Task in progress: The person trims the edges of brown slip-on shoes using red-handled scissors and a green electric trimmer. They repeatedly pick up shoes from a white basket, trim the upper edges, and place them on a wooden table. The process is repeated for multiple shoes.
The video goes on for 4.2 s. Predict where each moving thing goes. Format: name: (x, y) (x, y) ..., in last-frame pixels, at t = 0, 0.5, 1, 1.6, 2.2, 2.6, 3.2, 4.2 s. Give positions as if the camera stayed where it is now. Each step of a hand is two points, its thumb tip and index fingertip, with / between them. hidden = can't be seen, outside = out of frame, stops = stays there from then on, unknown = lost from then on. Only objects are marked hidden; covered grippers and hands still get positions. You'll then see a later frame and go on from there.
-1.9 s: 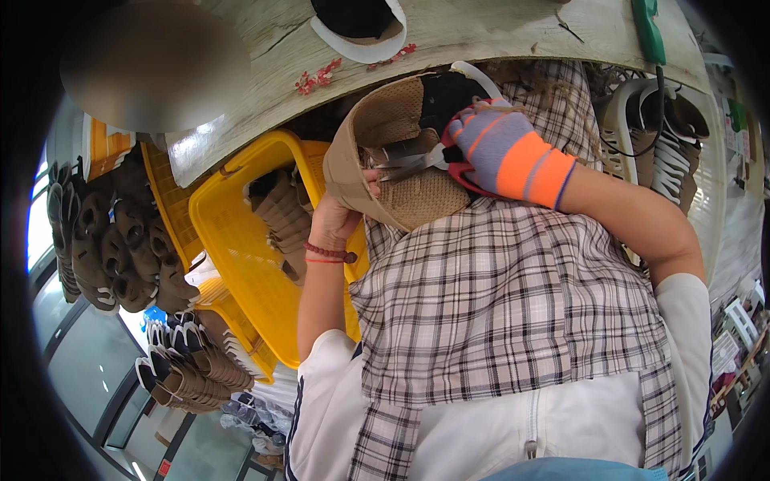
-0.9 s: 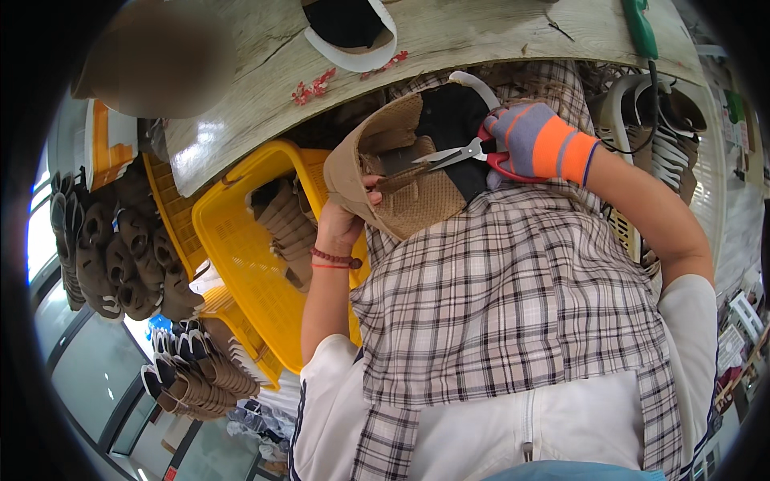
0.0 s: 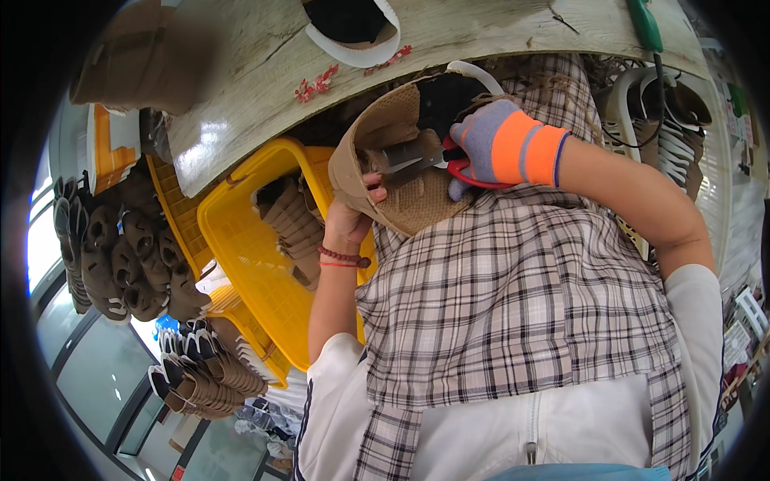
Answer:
red-handled scissors: (438, 158) (463, 149) (432, 126) (430, 126) (489, 133) (473, 114) (514, 119) (514, 109)
brown shoe upper with white toe trim: (407, 153) (408, 149) (408, 148) (407, 152) (416, 141) (416, 143) (311, 27) (126, 54)
left hand: (378, 191)/(375, 176) (359, 168)/(366, 158) (338, 140)/(341, 121) (327, 136)/(348, 127) (370, 128)/(358, 104) (368, 124)/(368, 108) (237, 90)/outside outside
right hand: (462, 171)/(471, 145) (476, 169)/(502, 156) (429, 139)/(486, 156) (419, 142)/(485, 160) (493, 126)/(525, 170) (475, 123)/(508, 140) (529, 140)/(517, 158) (521, 124)/(510, 148)

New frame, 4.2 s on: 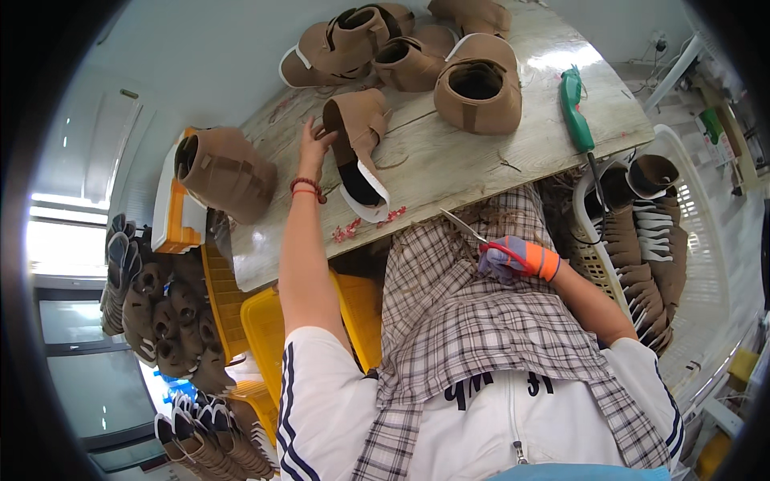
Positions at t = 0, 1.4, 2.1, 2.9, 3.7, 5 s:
red-handled scissors: (484, 242) (481, 249) (476, 247) (438, 255) (470, 266) (478, 244)
brown shoe upper with white toe trim: (359, 147) (432, 265) (427, 275) stops
left hand: (326, 135)/(318, 120) (400, 266)/(395, 250) (387, 271)/(393, 258) (387, 275)/(390, 262) (394, 280)/(389, 266) (388, 280)/(387, 271)
right hand: (487, 253)/(485, 271) (494, 255)/(496, 234) (488, 253)/(486, 237) (457, 254)/(454, 238) (484, 270)/(488, 259) (492, 250)/(490, 234)

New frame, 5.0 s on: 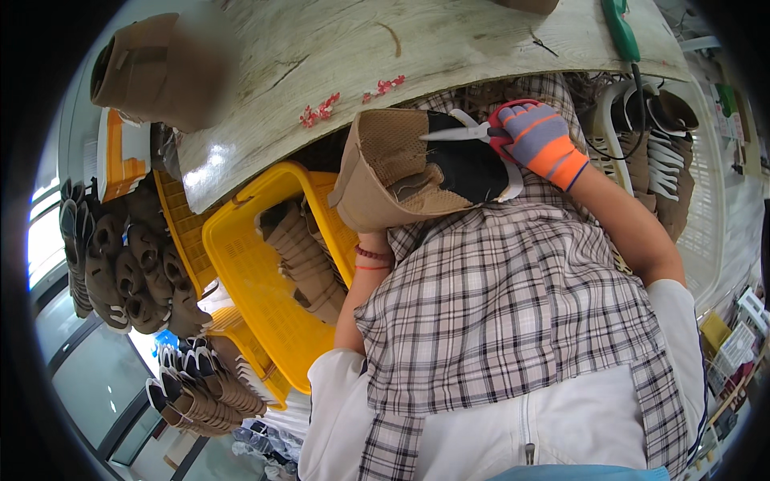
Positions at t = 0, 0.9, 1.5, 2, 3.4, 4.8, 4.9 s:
red-handled scissors: (484, 132) (481, 140) (489, 124) (471, 184) (474, 162) (428, 179) (429, 180)
brown shoe upper with white toe trim: (416, 167) (405, 168) (406, 158) (403, 177) stops
left hand: (365, 173)/(364, 161) (354, 169)/(357, 148) (356, 176)/(361, 167) (375, 213)/(367, 195) (374, 215)/(373, 201) stops
right hand: (501, 142)/(501, 123) (493, 153)/(498, 130) (502, 137)/(506, 117) (492, 191)/(493, 167) (492, 174)/(493, 142) (444, 200)/(462, 170) (443, 209)/(468, 174)

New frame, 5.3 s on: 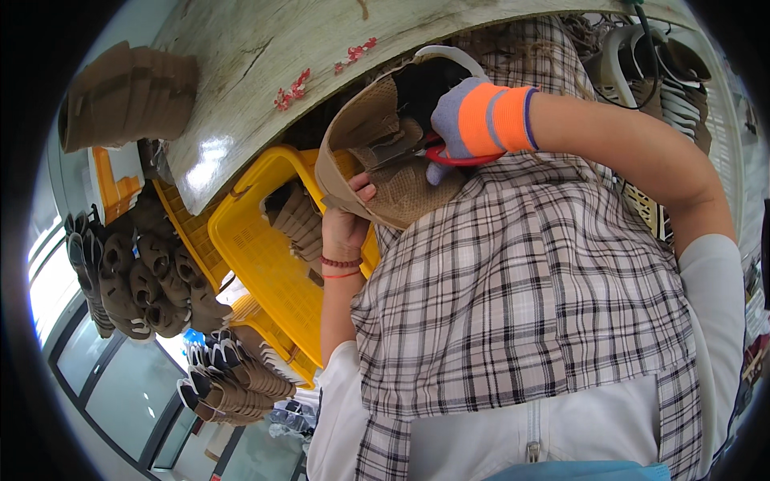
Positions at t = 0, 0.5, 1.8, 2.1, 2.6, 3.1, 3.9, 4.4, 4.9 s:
red-handled scissors: (422, 148) (446, 132) (422, 112) (412, 117) (407, 116) (413, 132) (469, 79) (453, 87) (456, 84)
brown shoe upper with white toe trim: (395, 141) (396, 143) (395, 140) (392, 142) (389, 141) (384, 141) (395, 113) (387, 116) (388, 115)
left hand: (369, 189)/(367, 174) (346, 144)/(341, 132) (338, 131)/(333, 110) (340, 136)/(332, 118) (327, 133)/(329, 119) (324, 131)/(326, 117) (363, 130)/(355, 106) (385, 137)/(377, 99) (392, 138)/(373, 97)
right hand: (434, 181)/(465, 137) (447, 123)/(496, 161) (450, 126)/(470, 131) (435, 124)/(462, 131) (406, 133)/(460, 132) (414, 160)/(456, 138) (461, 108)/(482, 86) (473, 94)/(471, 72) (479, 91)/(478, 70)

